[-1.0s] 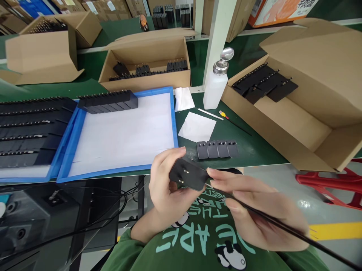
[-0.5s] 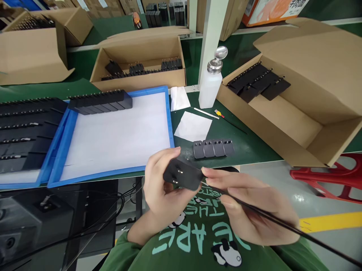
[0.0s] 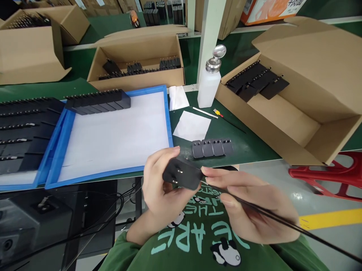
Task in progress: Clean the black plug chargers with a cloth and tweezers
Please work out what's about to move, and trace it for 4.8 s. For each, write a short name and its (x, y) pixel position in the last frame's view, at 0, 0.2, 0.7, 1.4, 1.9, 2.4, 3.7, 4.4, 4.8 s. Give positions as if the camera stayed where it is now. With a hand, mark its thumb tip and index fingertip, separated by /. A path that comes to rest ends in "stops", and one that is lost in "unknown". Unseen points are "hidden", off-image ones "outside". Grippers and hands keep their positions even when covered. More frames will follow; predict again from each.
black tweezers: (266, 212) (264, 214) (265, 211) (265, 214) (264, 208) (263, 205) (263, 213) stops
right hand: (216, 194)/(205, 190) (217, 192)/(205, 189) (217, 191)/(206, 191) (219, 189)/(207, 191) (219, 187)/(207, 188) (217, 188)/(206, 187) (219, 197)/(214, 194) (218, 196)/(211, 185) (217, 197)/(209, 188)

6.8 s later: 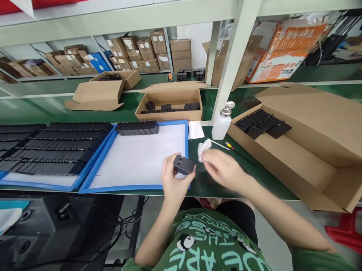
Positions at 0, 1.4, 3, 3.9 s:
black plug charger: (184, 165) (189, 181) (203, 175) hidden
white cleaning cloth: (204, 148) (215, 158) (270, 188) (237, 177)
left hand: (192, 167)/(182, 155) (202, 189)/(192, 162) (212, 188)/(213, 165) (220, 182)/(221, 167)
right hand: (206, 162)/(199, 160) (221, 154)/(222, 157) (272, 192)/(274, 184) (247, 192)/(239, 181)

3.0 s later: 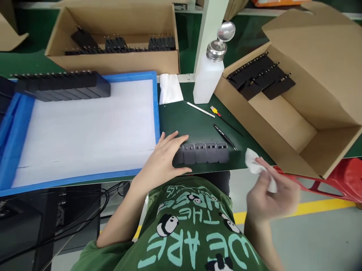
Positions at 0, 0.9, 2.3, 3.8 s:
white cleaning cloth: (258, 167) (221, 157) hidden (229, 178)
left hand: (189, 168)/(191, 141) (199, 159)/(202, 142) (200, 159)/(202, 142) (207, 165)/(208, 174)
right hand: (258, 169)/(264, 164) (229, 171)/(222, 161) unknown

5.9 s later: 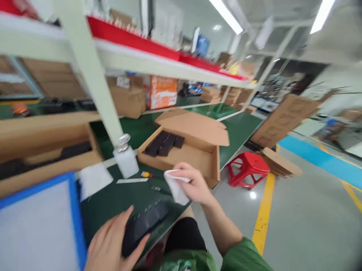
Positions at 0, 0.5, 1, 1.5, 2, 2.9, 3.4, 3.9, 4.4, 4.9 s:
white cleaning cloth: (177, 186) (150, 214) (136, 216) (155, 206) (153, 199) (164, 199) (162, 206) (164, 202) (162, 198) (165, 199)
left hand: (145, 230)/(137, 206) (153, 222)/(147, 208) (148, 220)/(146, 209) (154, 224)/(146, 206) (157, 210)/(156, 202) (159, 212)/(158, 197) stops
right hand: (175, 178)/(165, 176) (172, 223)/(153, 220) (160, 223)/(145, 224) (181, 215)/(163, 215) (169, 212)/(154, 210) (182, 216)/(167, 204) (177, 221)/(163, 217) (176, 214)/(163, 212) (176, 209)/(165, 214) (174, 206)/(167, 217)

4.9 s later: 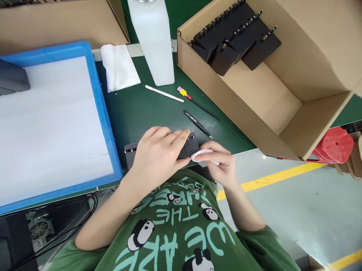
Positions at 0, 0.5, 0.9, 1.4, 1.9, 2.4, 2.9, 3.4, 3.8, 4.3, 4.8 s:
black plug charger: (192, 145) (191, 145) (191, 145) (192, 148) (88, 243) hidden hidden hidden hidden hidden hidden
black tweezers: (198, 124) (198, 124) (198, 124) (198, 124) (191, 120) hidden hidden hidden hidden hidden hidden
white cleaning cloth: (204, 155) (207, 158) (205, 161) (242, 142) (222, 155) stops
left hand: (185, 149)/(188, 133) (185, 149)/(188, 133) (185, 151)/(188, 133) (195, 155)/(192, 140) unknown
right hand: (206, 153)/(193, 161) (212, 160)/(195, 158) (209, 160)/(190, 159) (235, 139)/(235, 127) (184, 124)/(189, 116) unknown

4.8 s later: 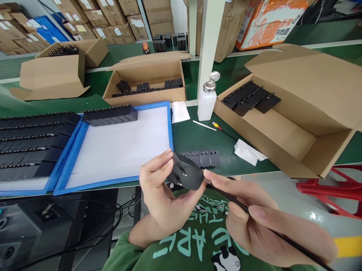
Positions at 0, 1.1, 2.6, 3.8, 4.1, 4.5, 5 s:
black tweezers: (263, 221) (256, 216) (260, 214) (259, 211) (256, 212) (256, 208) (254, 208)
right hand: (233, 204)/(218, 182) (229, 199)/(210, 176) (229, 196)/(213, 181) (228, 193)/(213, 176) (224, 195)/(211, 177) (222, 195)/(208, 174) (221, 194)/(209, 177)

